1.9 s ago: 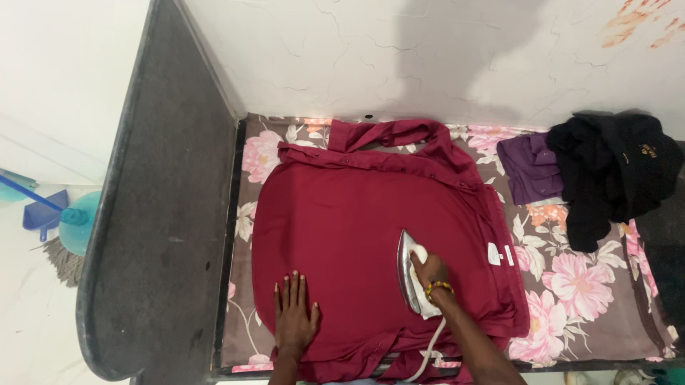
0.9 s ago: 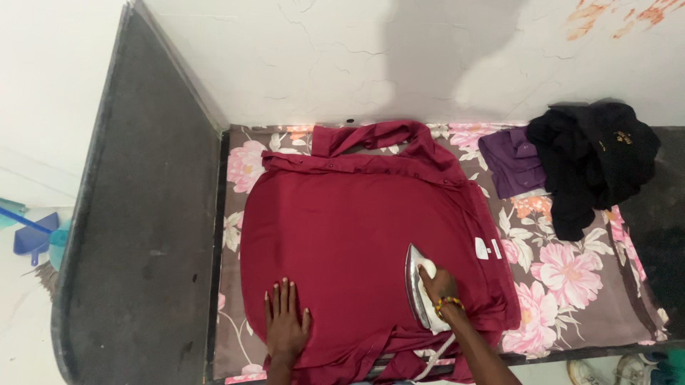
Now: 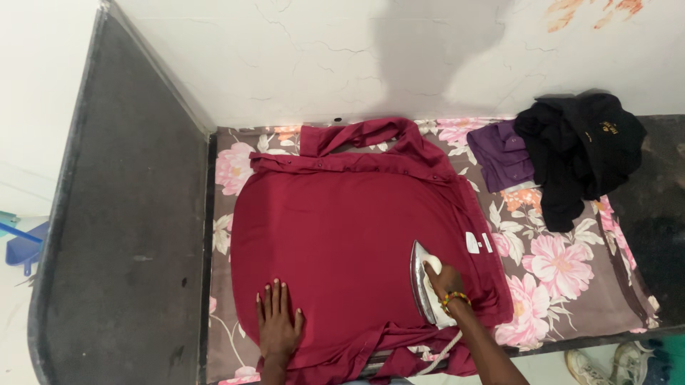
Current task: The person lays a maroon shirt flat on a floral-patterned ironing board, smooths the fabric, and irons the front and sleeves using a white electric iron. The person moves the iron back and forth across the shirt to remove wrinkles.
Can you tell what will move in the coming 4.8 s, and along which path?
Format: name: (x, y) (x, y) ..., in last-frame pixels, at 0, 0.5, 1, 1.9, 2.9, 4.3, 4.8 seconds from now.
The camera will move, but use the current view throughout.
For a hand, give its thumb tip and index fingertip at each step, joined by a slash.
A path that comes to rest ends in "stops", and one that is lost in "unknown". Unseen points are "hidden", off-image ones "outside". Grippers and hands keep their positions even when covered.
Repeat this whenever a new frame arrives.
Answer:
white electric iron: (431, 286) (435, 262) (436, 268) (447, 261) (449, 264) (422, 289) (398, 295)
right hand: (423, 261)/(435, 276) (427, 236)/(439, 254) (429, 243)/(440, 266) (441, 233)/(453, 250) (445, 237)/(452, 253) (413, 296)/(419, 286) (383, 305)/(390, 296)

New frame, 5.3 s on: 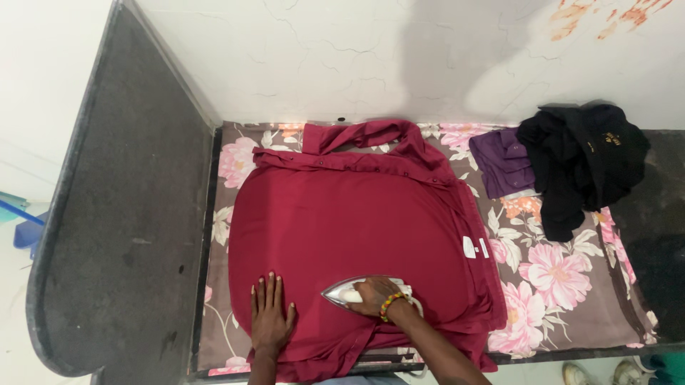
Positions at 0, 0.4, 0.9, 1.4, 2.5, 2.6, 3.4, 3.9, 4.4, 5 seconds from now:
white electric iron: (365, 295) (415, 294) (378, 298) (363, 301) (347, 301) (340, 301) (348, 299) (339, 271) (346, 287) (339, 265)
right hand: (349, 307)/(359, 295) (403, 301)/(409, 293) (365, 309)/(372, 300) (348, 315)/(355, 303) (331, 315)/(340, 304) (326, 314)/(334, 302) (327, 302)/(342, 289) (323, 254)/(336, 259) (332, 272)/(344, 277) (324, 245)/(337, 253)

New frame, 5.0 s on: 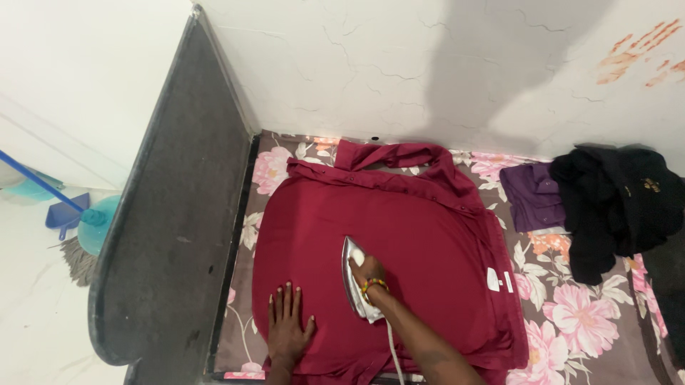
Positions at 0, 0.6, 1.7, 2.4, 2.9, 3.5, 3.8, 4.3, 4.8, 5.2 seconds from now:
white electric iron: (362, 280) (357, 263) (348, 253) (350, 276) (338, 255) (334, 245) (340, 262) (333, 246) (331, 251) (337, 282)
right hand: (349, 259)/(360, 268) (343, 241)/(355, 253) (335, 231)/(347, 241) (338, 255)/(350, 265) (325, 234)/(338, 242) (323, 224)/(336, 234) (329, 241)/(342, 250) (320, 226)/(333, 235) (316, 234)/(330, 242) (322, 265)/(334, 270)

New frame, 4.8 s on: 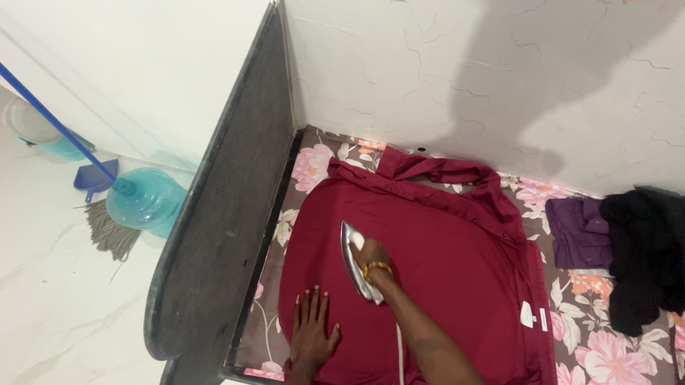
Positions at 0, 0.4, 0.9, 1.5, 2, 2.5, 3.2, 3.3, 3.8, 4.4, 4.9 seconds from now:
white electric iron: (362, 263) (364, 296) (355, 252) (355, 300) (339, 267) (337, 266) (330, 261) (330, 250) (331, 262) (331, 247) (340, 238)
left hand: (338, 325)/(323, 291) (336, 326)/(323, 292) (337, 326)/(322, 292) (337, 326)/(316, 293) (337, 324)/(313, 293) (330, 321)/(311, 293) (326, 322)/(302, 296) stops
right hand: (349, 244)/(362, 253) (351, 276)/(362, 283) (340, 230)/(355, 239) (342, 284)/(352, 289) (323, 245)/(338, 258) (319, 245)/(337, 256) (312, 239)/(329, 248) (312, 227)/(329, 237) (311, 237)/(328, 243) (320, 223)/(330, 239) (330, 216)/(341, 226)

